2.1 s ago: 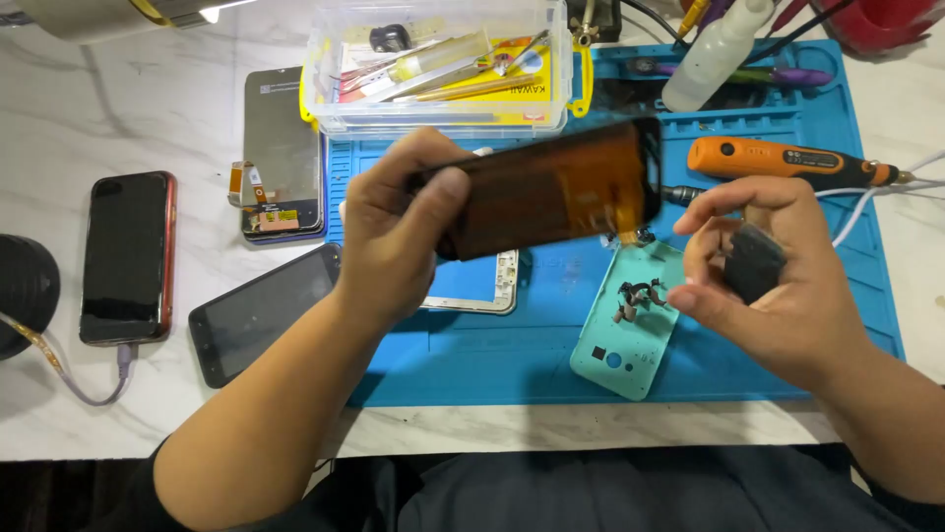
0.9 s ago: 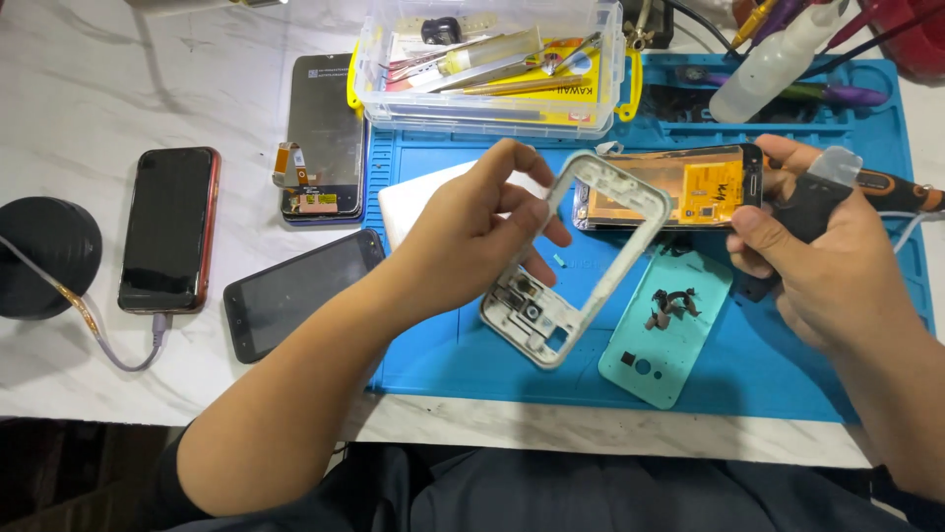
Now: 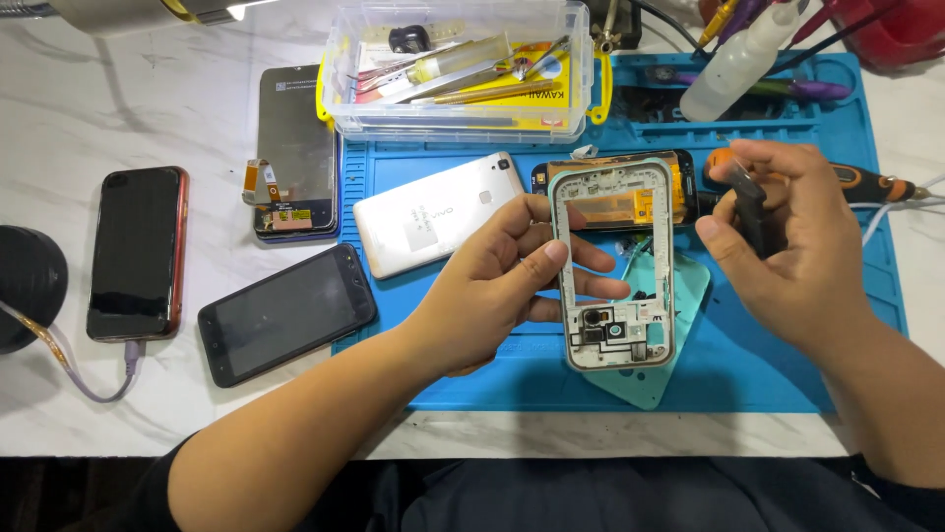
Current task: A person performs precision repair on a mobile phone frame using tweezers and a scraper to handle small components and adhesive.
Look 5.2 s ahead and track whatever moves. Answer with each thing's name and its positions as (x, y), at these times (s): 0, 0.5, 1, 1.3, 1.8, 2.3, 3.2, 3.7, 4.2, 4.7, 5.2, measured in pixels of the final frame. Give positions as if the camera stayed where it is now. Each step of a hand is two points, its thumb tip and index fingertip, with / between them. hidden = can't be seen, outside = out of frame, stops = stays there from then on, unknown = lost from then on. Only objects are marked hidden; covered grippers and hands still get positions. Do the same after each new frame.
white phone frame with teal rim: (613, 266) (609, 264) (609, 281) (611, 277) (655, 317) (674, 311) (692, 342) (667, 268) (567, 214) (648, 233) (649, 243)
black-handled scraper: (750, 211) (780, 196) (761, 216) (734, 237) (767, 367) (764, 388) (778, 427) (769, 252) (718, 203) (766, 180) (799, 148)
left hand: (564, 244)/(579, 229) (557, 245)/(574, 227) (564, 258)/(576, 244) (560, 257)/(576, 244) (634, 404)/(626, 401) (644, 405)/(655, 369) (652, 405)/(650, 387) (593, 327)/(672, 267) (558, 255)/(568, 185) (586, 191)/(648, 145) (599, 191)/(669, 173)
right hand: (706, 221)/(738, 154) (738, 192)/(757, 153) (729, 197)/(737, 174) (698, 230)/(703, 207) (705, 316)/(726, 325) (705, 333)/(723, 331) (715, 359)/(741, 358) (691, 256)/(707, 287) (705, 231)/(719, 148) (772, 185)/(770, 108) (791, 163)/(789, 125)

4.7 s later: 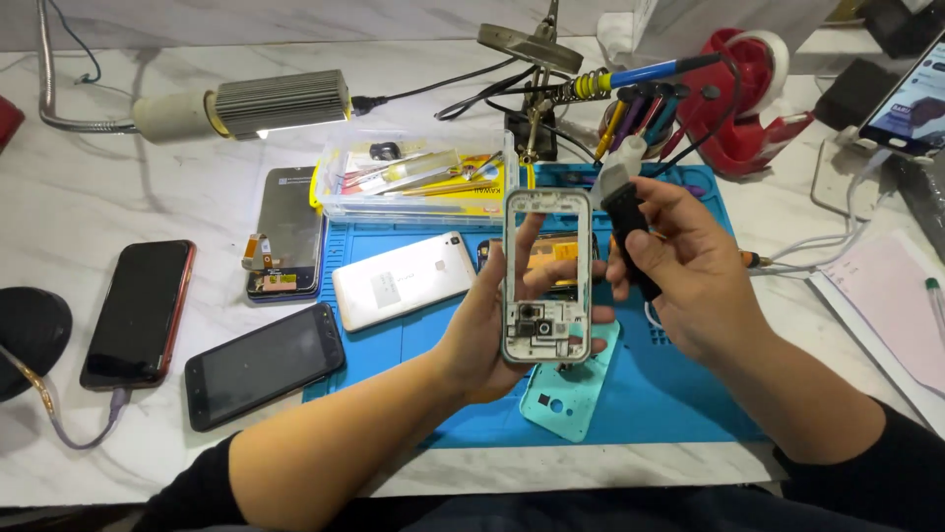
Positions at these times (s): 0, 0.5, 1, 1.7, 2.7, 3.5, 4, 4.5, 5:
white phone frame with teal rim: (548, 276) (555, 287) (562, 294) (562, 310) (566, 312) stops
black-handled scraper: (631, 236) (650, 213) (656, 204) (664, 245) (638, 294) (630, 317) (624, 315) (619, 329) (627, 325)
left hand: (497, 246)/(547, 213) (514, 247)/(567, 233) (506, 245)/(589, 247) (537, 265)/(591, 271) (536, 271)/(602, 299) (532, 270)/(586, 274) (531, 269)/(594, 285) (532, 271)/(581, 269) (533, 272)/(589, 268)
right hand: (632, 239)/(627, 187) (647, 224)/(641, 198) (654, 215)/(675, 196) (693, 220)/(648, 230) (607, 291)/(621, 267) (601, 315)/(604, 294) (596, 315)/(606, 293) (590, 332)/(590, 312) (598, 320)/(600, 305)

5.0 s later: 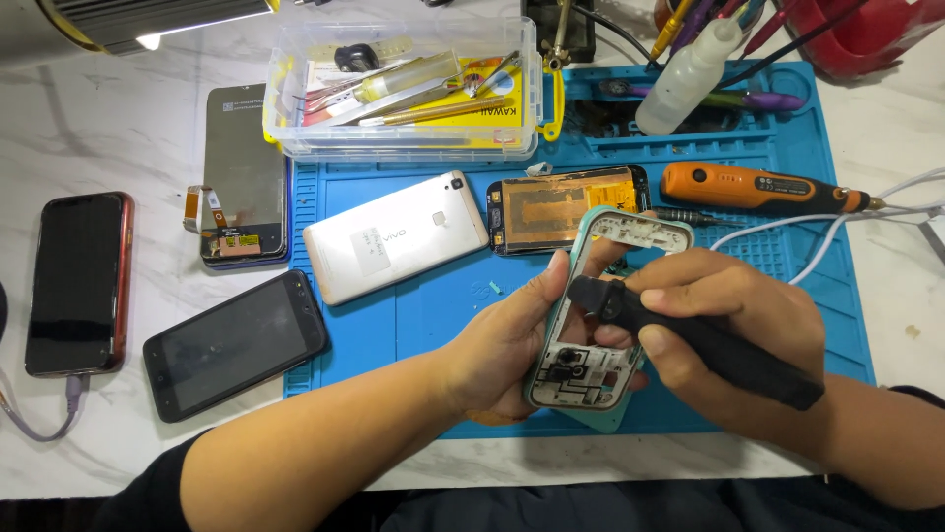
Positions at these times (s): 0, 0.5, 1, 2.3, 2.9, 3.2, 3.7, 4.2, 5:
black-handled scraper: (695, 341) (680, 362) (670, 370) (652, 386) (638, 396) (636, 399) (643, 405) (641, 399) (676, 410)
left hand: (562, 253)/(634, 243) (560, 256)/(619, 252) (565, 254)/(630, 273) (571, 257)/(631, 270) (567, 251)/(628, 259) (572, 255)/(631, 255) (553, 236)/(627, 240) (560, 248)/(625, 246) (561, 247)/(628, 246)
right hand: (653, 330)/(659, 310) (639, 354)/(637, 329) (627, 360)/(620, 338) (603, 386)/(601, 372) (593, 397)/(584, 382) (587, 411)/(576, 395) (588, 397)/(580, 387) (595, 402)/(581, 390) (619, 422)/(599, 414)

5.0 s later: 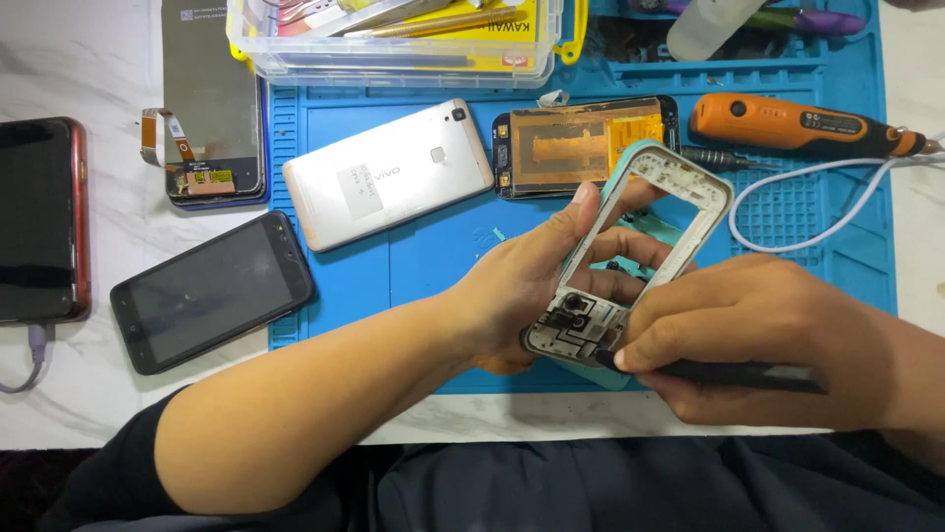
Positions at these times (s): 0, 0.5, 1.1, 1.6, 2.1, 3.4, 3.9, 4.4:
white phone frame with teal rim: (628, 257) (619, 235) (622, 252) (626, 254) (632, 261) (620, 263) (542, 215) (548, 220)
black-handled scraper: (709, 371) (761, 371) (922, 135) (933, 128) (922, 139) (714, 222) stops
long silver tweezers: (376, 13) (376, 13) (376, 13) (376, 13) (376, 13) (376, 13) outside outside
left hand: (590, 184)/(659, 189) (575, 171)/(645, 169) (578, 167)/(667, 187) (596, 176)/(667, 194) (597, 179)/(662, 201) (630, 284)/(679, 208) (538, 180)/(565, 121) (530, 182)/(569, 116)
right hand: (647, 383)/(625, 375) (695, 366)/(672, 354) (838, 161)/(846, 120) (817, 142)/(838, 124) (801, 148)/(844, 111) (679, 103)/(674, 102) (436, 17)/(421, 1) outside

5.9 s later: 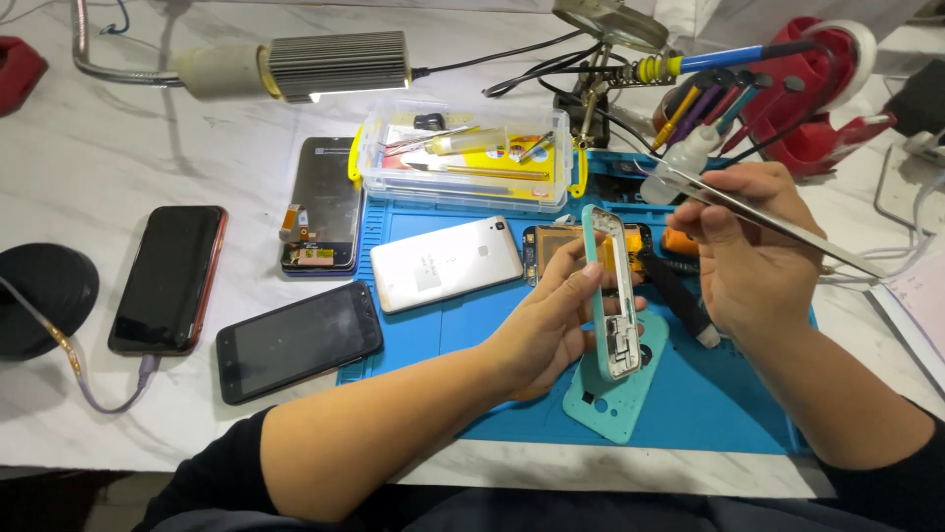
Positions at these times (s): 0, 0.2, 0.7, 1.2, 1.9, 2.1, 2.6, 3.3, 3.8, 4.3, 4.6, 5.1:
long silver tweezers: (768, 219) (777, 206) (742, 249) (771, 261) (756, 256) (744, 255) (737, 255) (723, 271) (707, 284) (708, 280) (699, 286) (702, 286)
left hand: (598, 267)/(610, 238) (604, 273)/(606, 230) (605, 276)/(613, 223) (569, 250)/(648, 255) (573, 261)/(634, 253) (573, 261)/(651, 288) (570, 260)/(628, 249) (568, 258)/(609, 249) stops
right hand: (712, 207)/(711, 182) (751, 209)/(729, 191) (682, 255)/(698, 229) (695, 254)/(705, 253) (682, 246)/(697, 248) (677, 249)/(686, 251) (666, 249)/(677, 252) (639, 282)/(650, 279) (624, 301)/(636, 294) (627, 294)/(635, 287) (619, 307)/(630, 298) (620, 302)/(632, 296)

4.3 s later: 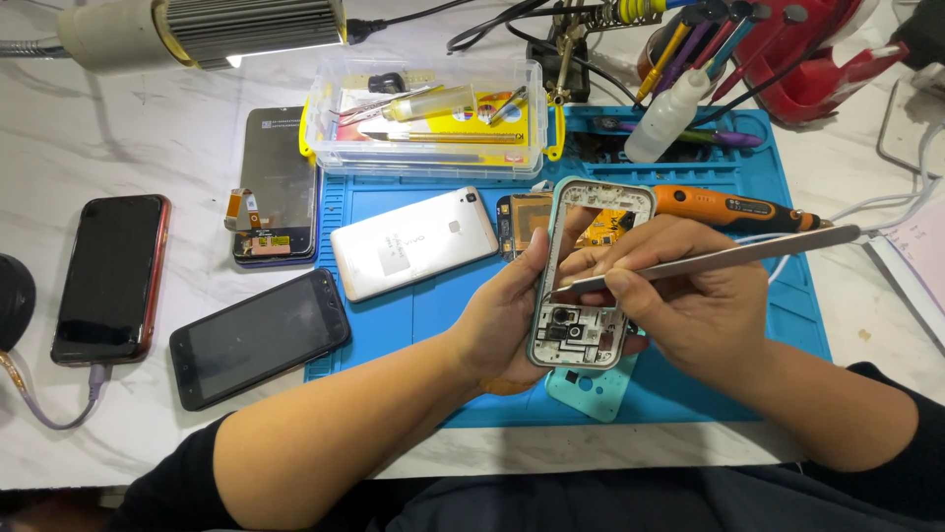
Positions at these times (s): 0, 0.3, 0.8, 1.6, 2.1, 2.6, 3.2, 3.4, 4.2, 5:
white phone frame with teal rim: (592, 273) (590, 274) (589, 274) (587, 273) (574, 257) (577, 258) (577, 257) (579, 256) (580, 259) (584, 262)
long silver tweezers: (703, 263) (693, 270) (696, 271) (682, 298) (679, 312) (665, 287) (665, 277) (657, 280) (674, 263) (692, 266)
left hand: (543, 228)/(592, 215) (542, 231)/(593, 218) (542, 231)/(592, 216) (539, 230)/(589, 215) (517, 213)/(578, 196) (524, 219)/(579, 205) (527, 215)/(581, 199) (527, 216)/(580, 202) (530, 216)/(584, 204) (538, 220)/(593, 204)
right hand: (612, 277)/(620, 269) (603, 292)/(615, 282) (604, 287)/(617, 280) (585, 315)/(598, 311) (582, 320)/(596, 313) (577, 311)/(586, 312) (579, 308)/(586, 307) (577, 311)/(583, 311) (591, 315)/(597, 312) (609, 322)/(621, 326)

